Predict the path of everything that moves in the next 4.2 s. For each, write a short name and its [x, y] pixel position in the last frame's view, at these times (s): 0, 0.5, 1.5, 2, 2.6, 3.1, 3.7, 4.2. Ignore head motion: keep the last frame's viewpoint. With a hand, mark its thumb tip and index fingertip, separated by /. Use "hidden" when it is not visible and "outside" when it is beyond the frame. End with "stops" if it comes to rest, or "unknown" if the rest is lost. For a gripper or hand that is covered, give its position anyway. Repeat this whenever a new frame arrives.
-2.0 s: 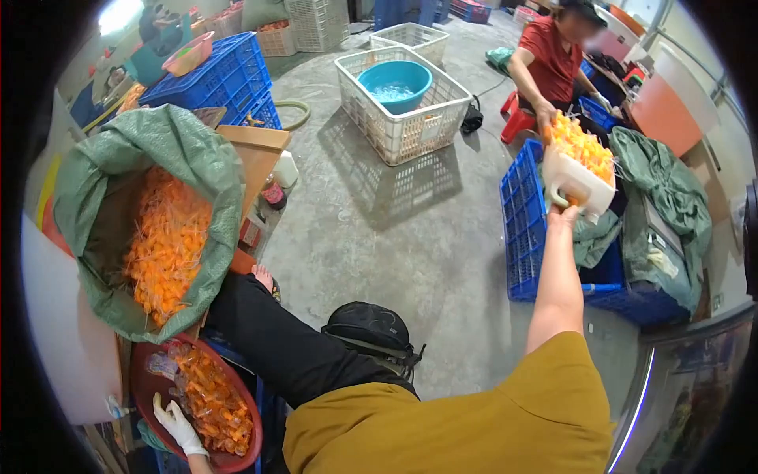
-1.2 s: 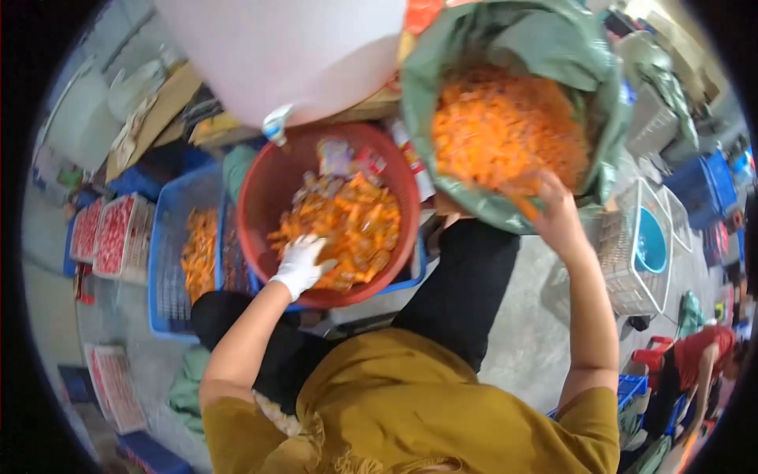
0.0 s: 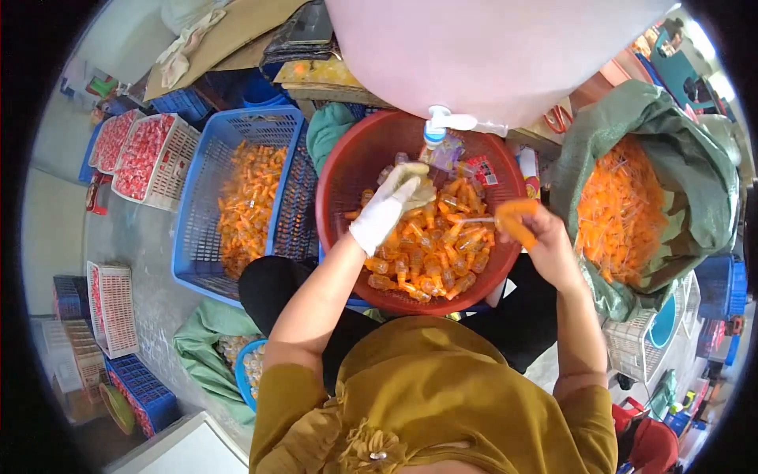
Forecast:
small clear bottle: [417, 178] [427, 154] [426, 158] [415, 205] [472, 250] [462, 266] hidden hidden
orange spray cap with tube: [507, 220] [449, 137] [422, 123] [499, 182] [495, 246] [492, 260] hidden hidden
small clear bottle: hidden hidden hidden hidden hidden hidden [376, 174] [419, 165]
left hand: [420, 183]/[427, 171] [433, 176]/[425, 147] [433, 175]/[422, 145] [420, 208]/[422, 199] [473, 242]/[469, 222] [464, 282]/[468, 247] [381, 184]/[374, 174] [426, 183]/[420, 160]
right hand: [506, 228]/[502, 212] [447, 159]/[440, 130] [422, 136]/[417, 112] [498, 196]/[496, 178] [491, 265]/[487, 253] [485, 280]/[480, 259] [613, 182]/[613, 168] [603, 175]/[606, 154]

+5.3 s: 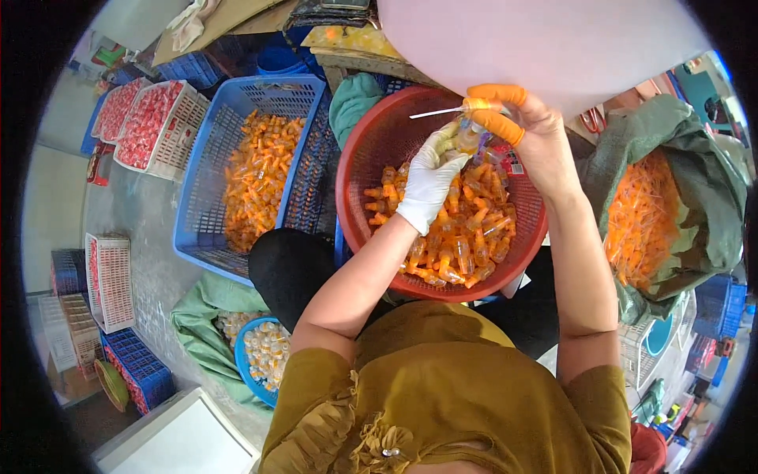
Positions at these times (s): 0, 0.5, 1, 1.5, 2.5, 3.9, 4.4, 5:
small clear bottle: [464, 139] [467, 139] [467, 202] [496, 236] [495, 246] hidden hidden hidden
orange spray cap with tube: [478, 107] [484, 102] [541, 183] [540, 236] [521, 246] hidden hidden hidden
orange spray cap with tube: hidden hidden hidden hidden hidden hidden [556, 164] [488, 96]
left hand: [470, 156]/[462, 123] [470, 157]/[463, 127] [463, 200]/[477, 202] [484, 217]/[503, 230] [494, 258]/[504, 236] [462, 149]/[458, 134] [466, 160]/[455, 130] [471, 155]/[455, 121]
right hand: [479, 118]/[474, 95] [484, 118]/[482, 91] [545, 190]/[545, 173] [546, 245]/[544, 229] [513, 259]/[511, 259] [626, 192]/[631, 182] [553, 179]/[554, 153] [494, 107]/[486, 90]

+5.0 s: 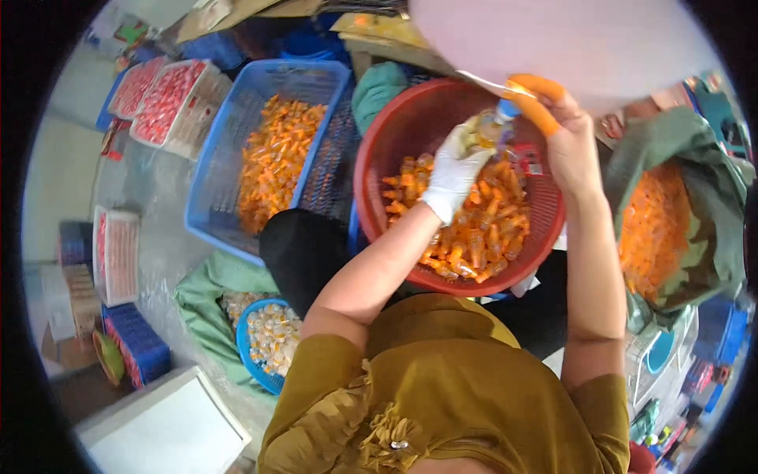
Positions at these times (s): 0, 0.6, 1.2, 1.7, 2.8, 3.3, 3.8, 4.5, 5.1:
small clear bottle: [487, 129] [488, 137] [513, 222] [507, 243] hidden hidden hidden hidden hidden
orange spray cap with tube: [519, 91] [535, 121] [548, 217] [532, 245] hidden hidden hidden hidden hidden
small clear bottle: hidden hidden hidden hidden [452, 147] [489, 134] [494, 135] [492, 135] [508, 206]
orange spray cap with tube: hidden hidden hidden hidden [683, 208] [558, 81] [516, 97] [522, 96] [560, 199]
left hand: [496, 150]/[483, 116] [495, 152]/[484, 124] [516, 214]/[528, 227] [494, 254]/[511, 224] [466, 158]/[463, 135] [483, 157]/[479, 123] [498, 155]/[485, 115] [497, 154]/[487, 118] [503, 210]/[515, 210]
right hand: [524, 103]/[517, 86] [532, 139]/[536, 110] [547, 228]/[547, 210] [528, 246]/[521, 256] [669, 200]/[675, 190] [561, 98]/[560, 61] [515, 109]/[512, 85] [527, 106]/[522, 81] [564, 208]/[564, 189]

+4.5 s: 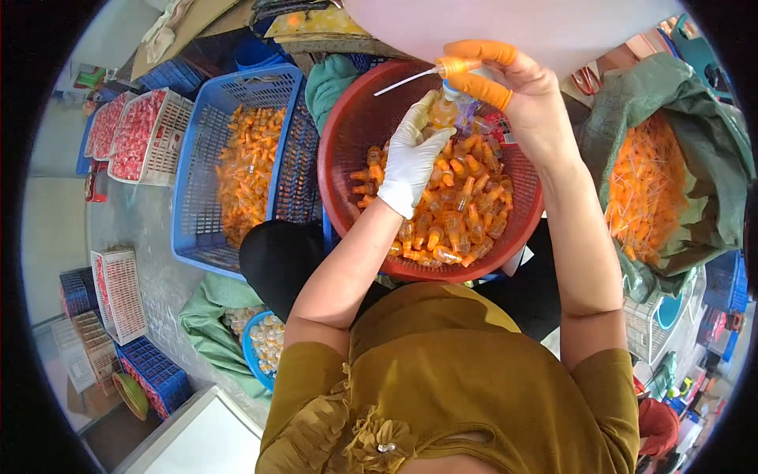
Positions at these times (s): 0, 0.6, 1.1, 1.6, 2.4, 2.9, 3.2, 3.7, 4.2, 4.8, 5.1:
small clear bottle: [444, 113] [472, 188] [492, 231] [490, 214] hidden hidden hidden hidden hidden hidden hidden
orange spray cap with tube: [456, 66] [526, 174] [534, 220] [522, 213] hidden hidden hidden hidden hidden hidden hidden
small clear bottle: hidden hidden hidden hidden hidden [426, 125] [436, 115] [422, 123] [411, 130] [419, 133] [441, 117]
orange spray cap with tube: hidden hidden hidden hidden hidden hidden [669, 163] [591, 197] [546, 197] [533, 103] [482, 71]
left hand: [453, 132]/[437, 95] [466, 194]/[482, 190] [491, 219]/[505, 224] [497, 228]/[499, 198] [440, 159]/[441, 142] [420, 134]/[423, 126] [418, 123]/[420, 113] [406, 136]/[410, 119] [419, 142]/[418, 122] [430, 141]/[420, 107] [452, 135]/[433, 94]
right hand: [464, 76]/[453, 49] [533, 182]/[529, 162] [544, 227]/[538, 209] [523, 219]/[527, 215] [570, 214]/[574, 195] [632, 181]/[636, 165] [657, 163]/[660, 145] [583, 205]/[590, 188] [544, 203]/[542, 187] [524, 118]/[525, 85] [478, 96]/[469, 60]

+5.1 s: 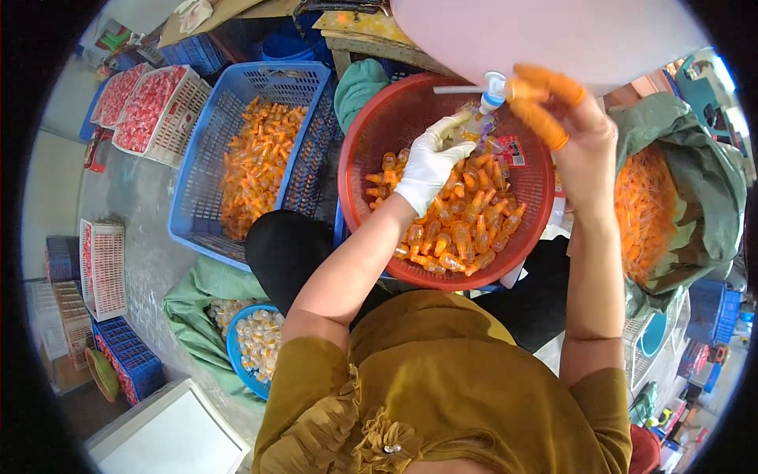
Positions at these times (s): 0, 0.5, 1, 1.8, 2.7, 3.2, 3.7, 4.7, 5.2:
small clear bottle: [467, 130] [469, 124] [468, 122] [489, 204] [501, 236] hidden hidden hidden hidden
orange spray cap with tube: [526, 90] [496, 76] [488, 86] [572, 194] [533, 241] hidden hidden hidden hidden
small clear bottle: hidden hidden hidden hidden hidden hidden hidden [452, 143] [468, 124]
orange spray cap with tube: hidden hidden hidden hidden hidden hidden hidden [571, 147] [493, 79]
left hand: [475, 147]/[461, 109] [478, 141]/[460, 107] [477, 140]/[459, 106] [481, 187]/[500, 202] [505, 252]/[509, 231] [468, 220]/[468, 189] [495, 149]/[490, 142] [467, 155]/[465, 135] [477, 137]/[472, 111]
right hand: [519, 109]/[516, 79] [494, 88]/[490, 69] [485, 96]/[484, 71] [567, 211]/[563, 193] [534, 251]/[536, 238] [614, 209]/[614, 198] [604, 214]/[607, 203] [557, 159]/[562, 138] [497, 90]/[492, 67]

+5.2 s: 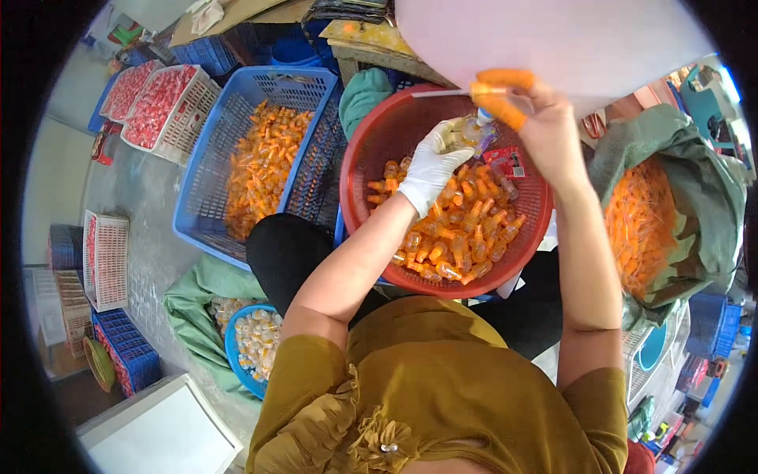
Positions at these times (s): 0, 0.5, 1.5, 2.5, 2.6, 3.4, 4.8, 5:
small clear bottle: [467, 134] [468, 133] [499, 219] [496, 247] [502, 250] hidden hidden hidden
orange spray cap with tube: [488, 91] [487, 95] [535, 214] [525, 254] [529, 258] hidden hidden hidden
small clear bottle: [508, 188] [508, 188] [508, 188] [508, 188] [508, 188] hidden [468, 131] [468, 134]
left hand: [475, 147]/[471, 122] [475, 150]/[470, 122] [496, 213]/[510, 219] [504, 259]/[520, 233] [505, 263]/[522, 237] [512, 192]/[515, 182] [472, 147]/[464, 119] [472, 150]/[465, 121]
right hand: [492, 102]/[488, 79] [490, 104]/[484, 83] [536, 221]/[539, 205] [525, 258]/[530, 252] [525, 259]/[524, 264] [615, 207]/[616, 198] [493, 98]/[482, 77] [487, 102]/[479, 85]

